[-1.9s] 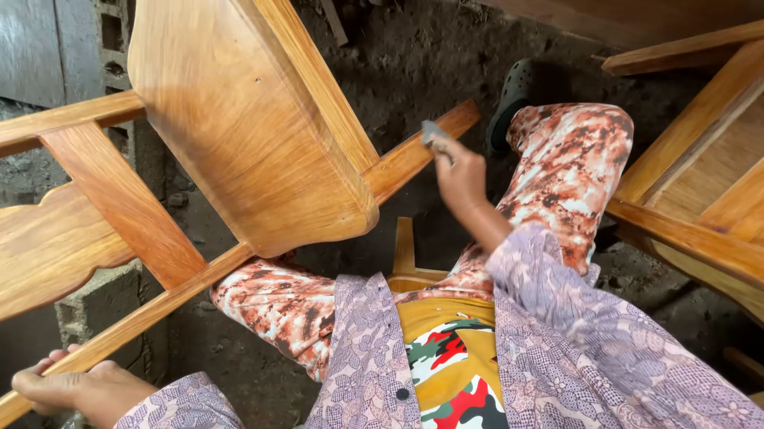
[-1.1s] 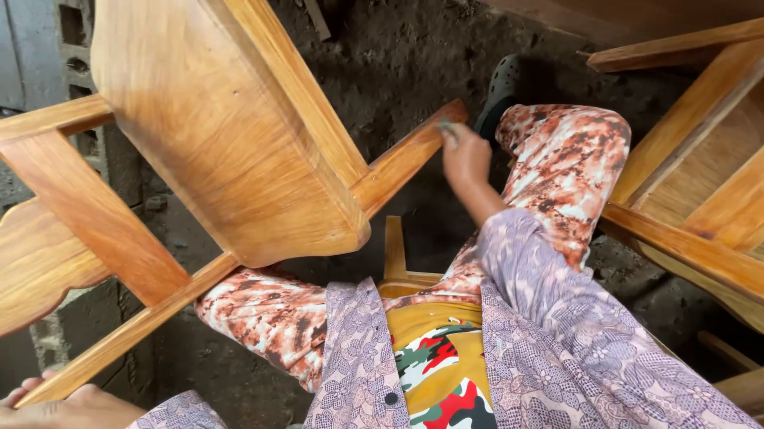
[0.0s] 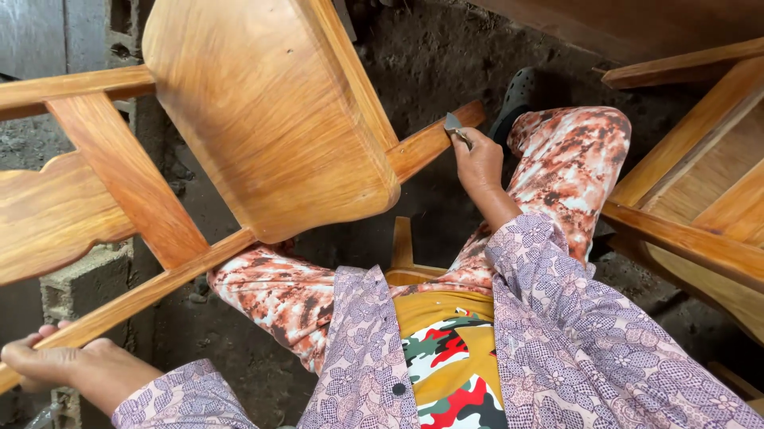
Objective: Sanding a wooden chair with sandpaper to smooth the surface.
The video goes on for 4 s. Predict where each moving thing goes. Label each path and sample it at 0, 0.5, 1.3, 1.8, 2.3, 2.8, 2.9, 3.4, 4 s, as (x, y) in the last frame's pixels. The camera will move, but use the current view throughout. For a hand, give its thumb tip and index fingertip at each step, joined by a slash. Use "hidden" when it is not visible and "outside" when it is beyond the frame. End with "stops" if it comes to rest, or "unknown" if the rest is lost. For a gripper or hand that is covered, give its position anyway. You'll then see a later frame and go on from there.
wooden chair: (257, 119) (274, 111) (290, 103) (252, 117) (260, 103) (258, 106) (257, 105) (234, 81) (79, 75)
grey sandpaper: (454, 126) (487, 135) (475, 83) (424, 91) (439, 78) (449, 73) (451, 72) (460, 95) (389, 85)
left hand: (23, 341)/(33, 351) (14, 329)/(23, 344) (2, 320)/outside (16, 321)/(11, 339) (31, 305)/(5, 334) (36, 295)/(12, 326) (35, 299)/(16, 327) (39, 334)/(15, 347) outside
right hand: (455, 135)/(452, 135) (499, 126)/(503, 122) (490, 69)/(485, 62) (395, 86)/(407, 78) (407, 77)/(423, 62) (418, 68)/(438, 55) (421, 69)/(435, 57) (439, 90)/(452, 79) (403, 59)/(410, 41)

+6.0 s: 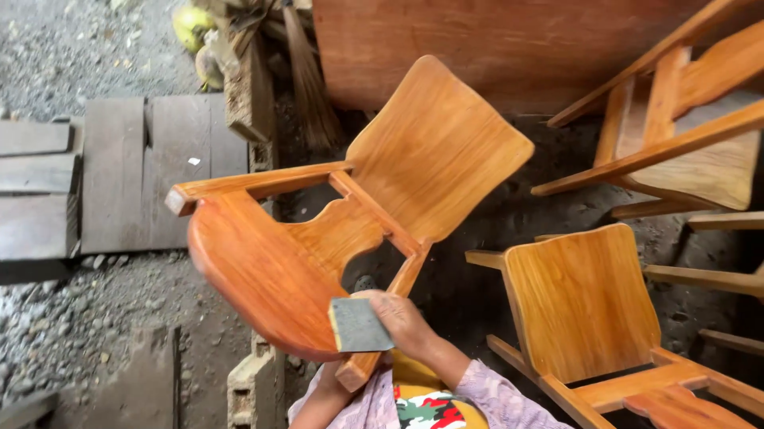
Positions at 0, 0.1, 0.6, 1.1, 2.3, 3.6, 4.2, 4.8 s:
wooden chair: (424, 161) (432, 159) (442, 176) (422, 174) (454, 177) (377, 164) (363, 178) (391, 215)
grey sandpaper: (361, 324) (357, 324) (354, 297) (383, 296) (504, 354) (556, 220) (244, 202) (292, 268)
left hand: (241, 420)/(233, 397) (244, 403)/(236, 380) unknown
right hand: (372, 297)/(354, 298) (369, 298)/(351, 297) (377, 283)/(380, 305) (393, 298)/(392, 298) (529, 387)/(508, 352) (583, 264)/(583, 253) (274, 284)/(310, 266) (325, 340)/(339, 354)

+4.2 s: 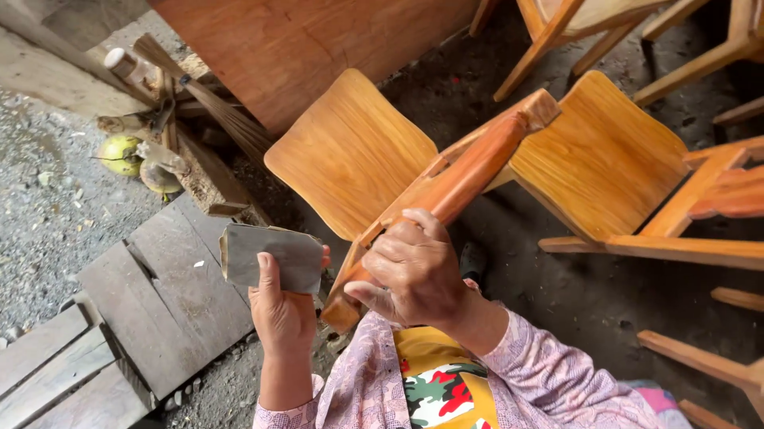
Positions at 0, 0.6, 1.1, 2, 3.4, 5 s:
wooden chair: (358, 164) (394, 178) (422, 208) (456, 209) (420, 195) (420, 188)
grey sandpaper: (272, 257) (346, 289) (430, 312) (628, 354) (337, 191) (327, 213)
left hand: (267, 256)/(279, 240) (345, 296)/(352, 293) (432, 326)/(434, 316) (595, 318)/(614, 304) (340, 200)/(337, 210) (339, 217)/(337, 234)
right hand: (347, 295)/(363, 267) (417, 314)/(435, 321) (532, 325)/(552, 340) (746, 332)/outside (743, 294)/(738, 288) (712, 140)/(744, 150)

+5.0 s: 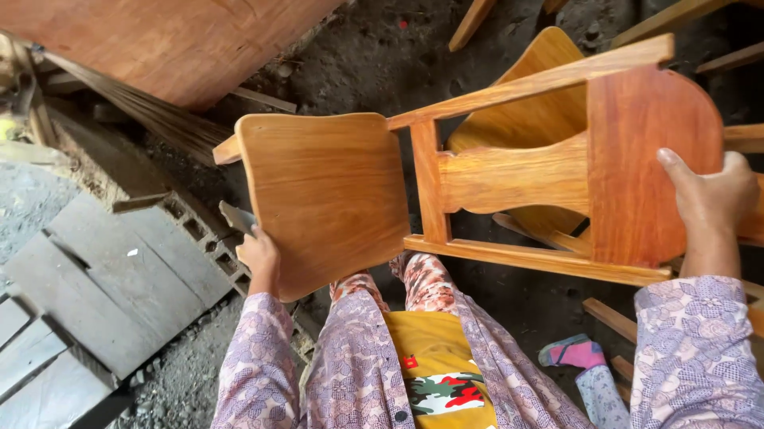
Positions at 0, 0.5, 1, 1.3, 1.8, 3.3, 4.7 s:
wooden chair: (334, 197) (342, 192) (327, 190) (305, 192) (281, 198) (324, 187) (325, 177)
grey sandpaper: (239, 219) (241, 221) (229, 240) (257, 277) (268, 306) (283, 231) (289, 220)
left hand: (251, 225)/(256, 240) (256, 231)/(259, 242) (235, 267)/(234, 250) (254, 297)/(261, 293) (265, 309)/(275, 309) (289, 241)/(277, 220) (292, 236)/(282, 209)

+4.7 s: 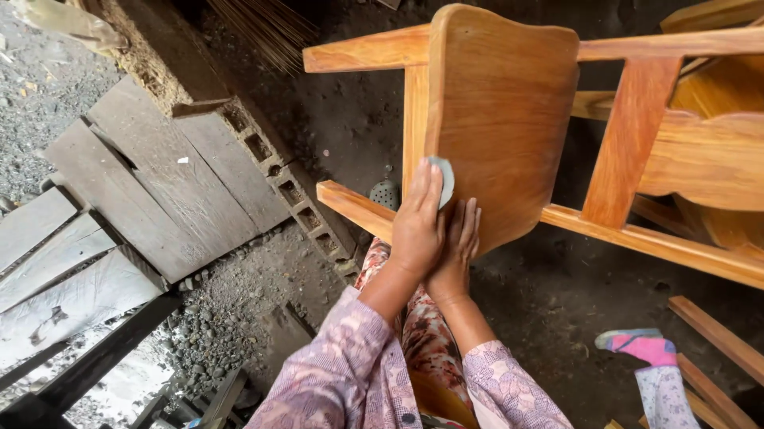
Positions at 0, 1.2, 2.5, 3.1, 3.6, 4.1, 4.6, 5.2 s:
wooden chair: (504, 125) (503, 129) (485, 162) (471, 158) (472, 159) (463, 165) (443, 184) (447, 183)
grey sandpaper: (441, 181) (453, 100) (371, 210) (370, 217) (402, 240) (412, 251) (330, 196) (326, 196)
left hand: (435, 203)/(437, 165) (441, 131)/(442, 90) (379, 229)/(377, 214) (375, 236)/(371, 220) (395, 253)/(396, 233) (414, 264)/(410, 243) (336, 205)/(332, 194) (332, 205)/(328, 195)
right hand: (426, 234)/(455, 206) (420, 255)/(464, 203) (435, 183)/(463, 152) (435, 190)/(457, 158) (436, 191)/(456, 163) (420, 187)/(453, 166) (411, 195)/(424, 175) (418, 194)/(431, 177)

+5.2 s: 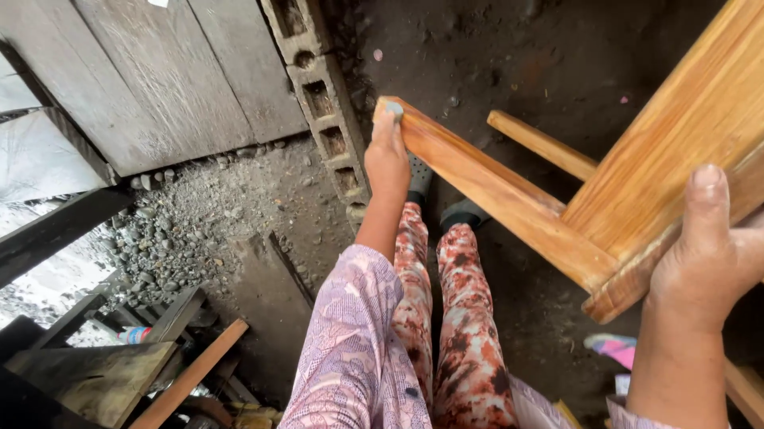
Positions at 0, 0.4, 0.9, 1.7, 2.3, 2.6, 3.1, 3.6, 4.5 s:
wooden chair: (722, 155) (755, 141) outside (750, 148) (731, 139) (715, 145) (747, 132) outside outside
grey sandpaper: (393, 111) (555, 254) (480, 195) (540, 243) (504, 206) (410, 125) (518, 197) (509, 180) (419, 109)
left hand: (399, 128)/(395, 111) (549, 270)/(561, 243) (484, 224)/(488, 196) (527, 259)/(549, 237) (493, 227)/(503, 196) (413, 150)/(412, 130) (507, 220)/(523, 194) (501, 182)/(510, 176) (422, 114)/(420, 115)
right hand: (712, 167)/(746, 139) (718, 163)/outside (705, 162)/outside (716, 165)/outside (721, 161)/outside (716, 164)/(746, 132) (713, 163)/outside (722, 155)/outside (726, 153)/outside

